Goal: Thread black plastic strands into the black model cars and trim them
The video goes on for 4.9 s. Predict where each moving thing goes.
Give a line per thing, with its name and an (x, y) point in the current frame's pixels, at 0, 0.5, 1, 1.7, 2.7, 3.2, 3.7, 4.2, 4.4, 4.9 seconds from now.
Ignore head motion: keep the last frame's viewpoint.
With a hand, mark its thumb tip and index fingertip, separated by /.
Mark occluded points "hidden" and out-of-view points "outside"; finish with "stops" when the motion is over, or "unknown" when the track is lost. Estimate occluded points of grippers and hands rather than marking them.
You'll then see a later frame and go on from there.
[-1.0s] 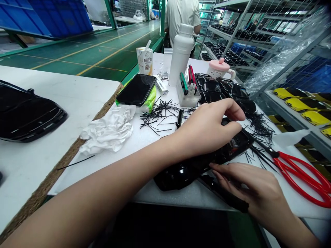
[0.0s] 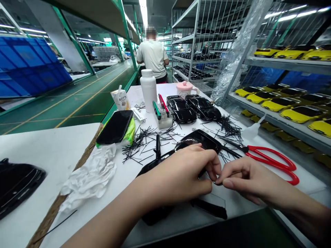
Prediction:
black model car with open doors: (181, 169) (181, 188) stops
red-handled scissors: (259, 156) (259, 156) (260, 151) (256, 182) (257, 165) (257, 155) stops
translucent white glue bottle: (251, 132) (251, 132) (251, 132) (251, 132) (251, 132) (251, 132) (272, 176) (229, 177) stops
short black plastic strand: (214, 182) (216, 172) (214, 164) (212, 154) hidden hidden hidden hidden hidden hidden
left hand: (207, 181)/(217, 182) (210, 170)/(203, 165) (206, 159)/(196, 160) (210, 154)/(199, 154) (208, 157)/(199, 156) (197, 161)/(193, 158) (201, 155)/(194, 155) (201, 158)/(200, 159) stops
right hand: (218, 184)/(215, 192) (223, 174)/(213, 177) (268, 155)/(261, 147) (255, 197)/(249, 173) unknown

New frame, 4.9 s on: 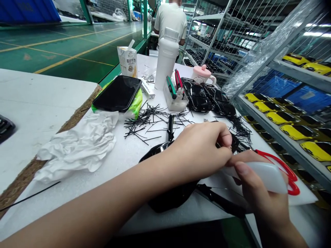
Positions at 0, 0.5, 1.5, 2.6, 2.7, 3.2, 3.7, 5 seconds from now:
black model car with open doors: (184, 178) (184, 178) (184, 178) (184, 178) (184, 178) (191, 167) (188, 173) (189, 173)
translucent white glue bottle: (261, 176) (272, 136) (271, 139) stops
black tweezers: (245, 151) (245, 151) outside outside outside (278, 174) (270, 177) (267, 177)
left hand: (224, 149)/(226, 152) (229, 147)/(223, 149) (231, 158)/(232, 159) (231, 160)/(229, 161) (231, 159)/(229, 160) (217, 134)/(220, 132) (220, 134)/(229, 131) (222, 139)/(231, 136)
right hand: (234, 166)/(227, 176) (264, 134)/(258, 131) (278, 159)/(279, 155) (270, 158)/(276, 164) (271, 157)/(275, 164) (226, 177)/(234, 184) (221, 175)/(226, 178) (222, 173)/(227, 177)

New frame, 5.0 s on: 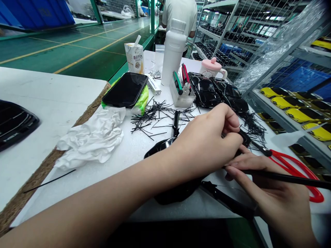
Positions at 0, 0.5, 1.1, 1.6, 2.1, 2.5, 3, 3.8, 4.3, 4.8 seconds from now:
black model car with open doors: (194, 169) (194, 170) (195, 170) (195, 167) (198, 157) (195, 165) (198, 164) (198, 165) (201, 161) (202, 145)
black tweezers: (279, 177) (279, 166) (280, 168) (268, 154) stops
thin metal pick tool: hidden hidden hidden hidden (188, 75) (275, 98) (264, 146) (260, 150) (259, 153) (255, 40)
left hand: (230, 135)/(240, 132) (225, 133)/(234, 131) (225, 136)/(234, 133) (223, 139)/(227, 137) (221, 142)/(226, 142) (222, 138)/(229, 139) (224, 136)/(232, 137) (224, 136)/(233, 137) (222, 139)/(228, 135) (229, 203)/(228, 143)
right hand: (228, 171)/(234, 175) (222, 167)/(224, 171) (246, 164)/(250, 169) (237, 128)/(247, 134) (189, 62)/(189, 67) (305, 68)/(319, 90) (270, 141)/(269, 150) (262, 147)/(265, 158) (269, 149)/(269, 159) (251, 39)/(262, 54)

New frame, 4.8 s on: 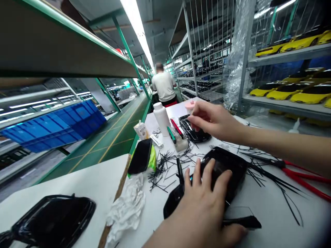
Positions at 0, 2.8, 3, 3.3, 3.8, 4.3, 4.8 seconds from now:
black model car with open doors: (209, 183) (218, 179) (217, 181) (212, 177) (211, 179) (216, 180) (212, 180)
black tweezers: (272, 178) (272, 178) (255, 142) (235, 174) (228, 171) (220, 155) (234, 169)
left hand: (254, 246)/(230, 173) (185, 160)/(187, 157) stops

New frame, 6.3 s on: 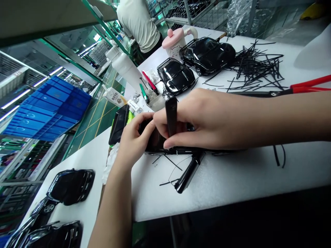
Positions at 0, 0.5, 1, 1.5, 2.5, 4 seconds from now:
black tweezers: (172, 121) (173, 114) (164, 84) (225, 106) (210, 133) (210, 133)
left hand: (157, 123)/(159, 117) (156, 145)/(153, 152) (162, 145)/(163, 153) (162, 143)/(165, 158) (160, 158)/(154, 167) (160, 146)/(143, 163)
right hand: (164, 145)/(173, 142) (165, 142)/(173, 141) (159, 127)/(173, 117) (253, 109)/(253, 110) (197, 104)/(202, 106) (152, 141)/(176, 137)

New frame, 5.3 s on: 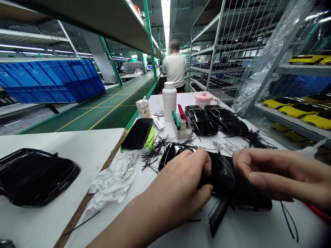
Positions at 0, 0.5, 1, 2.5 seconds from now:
black model car with open doors: (220, 178) (216, 177) (213, 174) (216, 173)
left hand: (202, 186)/(208, 179) (202, 178)/(201, 179) (204, 177)/(203, 181) (203, 178)/(211, 179)
right hand: (247, 183)/(256, 188) (215, 183)/(209, 181) (219, 182)/(212, 181) (227, 182)/(228, 201)

